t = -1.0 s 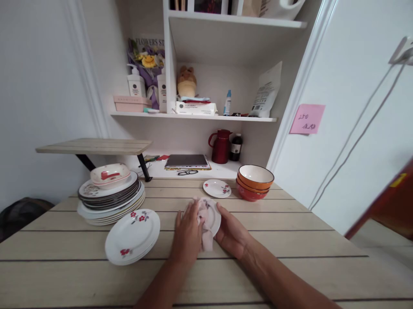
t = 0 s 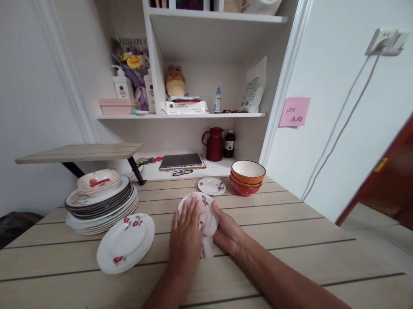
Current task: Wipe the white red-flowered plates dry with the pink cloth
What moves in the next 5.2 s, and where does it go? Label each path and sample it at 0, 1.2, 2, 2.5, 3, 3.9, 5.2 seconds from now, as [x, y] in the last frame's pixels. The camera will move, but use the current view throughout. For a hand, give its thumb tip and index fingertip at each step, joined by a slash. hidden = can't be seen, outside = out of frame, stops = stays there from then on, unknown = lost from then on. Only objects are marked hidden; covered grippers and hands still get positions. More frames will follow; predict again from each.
small white plate with red flowers: [198, 215] [204, 212] [204, 213] [199, 220] [207, 215] [201, 223] [203, 217]
pink cloth: [205, 226] [205, 237] [207, 244] [205, 233] [200, 230] [201, 236] [193, 215]
left hand: [196, 223]/[199, 201] [198, 233]/[211, 214] [201, 232]/[211, 213] [204, 227]/[209, 206] [198, 222]/[201, 203] [202, 226]/[203, 202] [187, 222]/[197, 211]
right hand: [211, 202]/[197, 203] [217, 196]/[202, 199] [218, 197]/[202, 201] [211, 201]/[195, 206] [218, 196]/[204, 199] [211, 200]/[198, 205] [214, 200]/[200, 202]

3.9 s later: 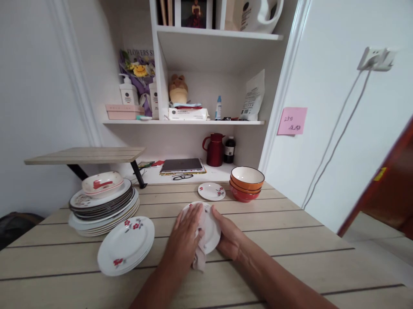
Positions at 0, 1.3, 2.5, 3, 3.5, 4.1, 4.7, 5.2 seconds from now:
small white plate with red flowers: [201, 227] [203, 222] [194, 226] [205, 218] [195, 225] [200, 230] [208, 219] [199, 223]
pink cloth: [200, 240] [192, 220] [205, 230] [206, 247] [209, 247] [196, 233] [195, 231] [213, 246]
left hand: [201, 231]/[203, 207] [186, 227]/[197, 216] [192, 231]/[203, 210] [198, 238]/[213, 221] [202, 239]/[213, 215] [190, 230]/[199, 207] [188, 229]/[197, 208] [207, 248]/[223, 225]
right hand: [211, 206]/[198, 210] [213, 205]/[200, 207] [209, 207]/[194, 210] [220, 201]/[201, 205] [210, 206]/[195, 212] [209, 206]/[195, 211] [219, 200]/[204, 203] [214, 202]/[200, 212]

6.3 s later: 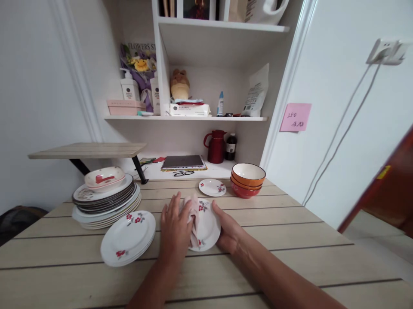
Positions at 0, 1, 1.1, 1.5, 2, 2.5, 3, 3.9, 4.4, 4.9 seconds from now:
small white plate with red flowers: [201, 224] [201, 219] [201, 219] [202, 222] [195, 215] [199, 219] stops
pink cloth: [194, 220] [195, 220] [196, 221] [195, 227] [191, 225] [210, 217] [202, 208] [207, 236] [212, 226] [206, 215]
left hand: [187, 218]/[192, 203] [193, 214]/[177, 197] [194, 212]/[172, 198] [199, 219]/[201, 213] [195, 214]/[196, 205] [194, 213]/[194, 202] [190, 210]/[194, 202] [188, 208]/[200, 206] [187, 208]/[198, 204] [187, 208]/[197, 203]
right hand: [211, 202]/[196, 208] [212, 200]/[200, 203] [211, 200]/[200, 203] [208, 201]/[203, 202] [192, 241]/[188, 212] [217, 224]/[208, 215] [211, 219]/[199, 211] [207, 239]/[200, 228] [215, 229]/[209, 220] [211, 222]/[204, 211]

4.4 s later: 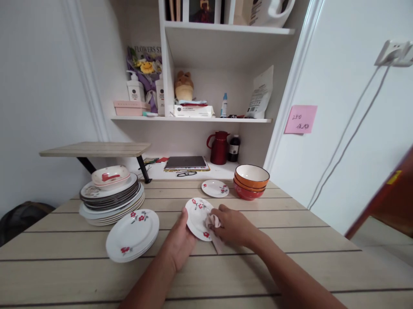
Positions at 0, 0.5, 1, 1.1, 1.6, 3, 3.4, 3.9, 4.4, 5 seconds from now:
pink cloth: [214, 226] [208, 215] [204, 208] [209, 215] [207, 211] [207, 233] [211, 215] [206, 208] [203, 230] [205, 236]
right hand: [217, 229]/[211, 220] [213, 222]/[206, 210] [211, 216]/[205, 201] [214, 219]/[210, 209] [211, 213]/[205, 205] [210, 233]/[205, 224] [217, 219]/[212, 210] [209, 213]/[204, 202] [207, 228]/[198, 216] [207, 233]/[202, 222]

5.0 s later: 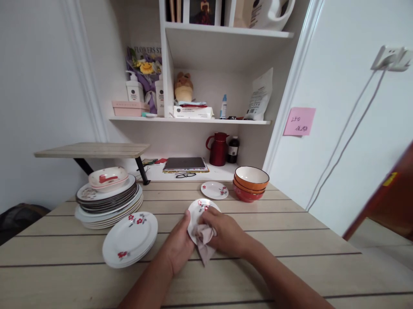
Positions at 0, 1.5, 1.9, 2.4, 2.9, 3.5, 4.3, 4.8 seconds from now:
pink cloth: [205, 239] [209, 217] [194, 228] [208, 211] [207, 227] [195, 222] [202, 212] [198, 234]
right hand: [207, 236]/[201, 225] [218, 224]/[211, 213] [205, 237]/[192, 229] [214, 217]/[205, 207] [219, 240]/[202, 235] [205, 225]/[194, 216] [209, 216]/[200, 208] [207, 234]/[194, 224]

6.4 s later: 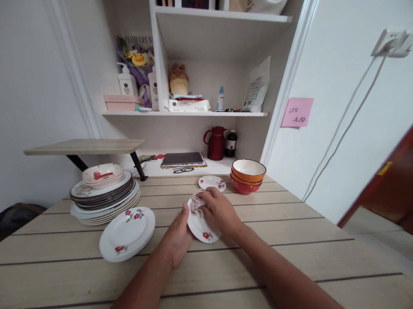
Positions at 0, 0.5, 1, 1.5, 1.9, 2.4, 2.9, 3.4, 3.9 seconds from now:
pink cloth: [197, 204] [194, 233] [208, 223] [204, 211] [195, 228] [203, 233] [206, 220] [196, 208] [192, 216]
right hand: [206, 209]/[198, 199] [203, 231]/[191, 221] [215, 225]/[209, 217] [210, 213]/[205, 203] [202, 226]/[193, 216] [210, 234]/[202, 224] [214, 225]/[206, 215] [206, 213]/[198, 204] [202, 217]/[192, 212]

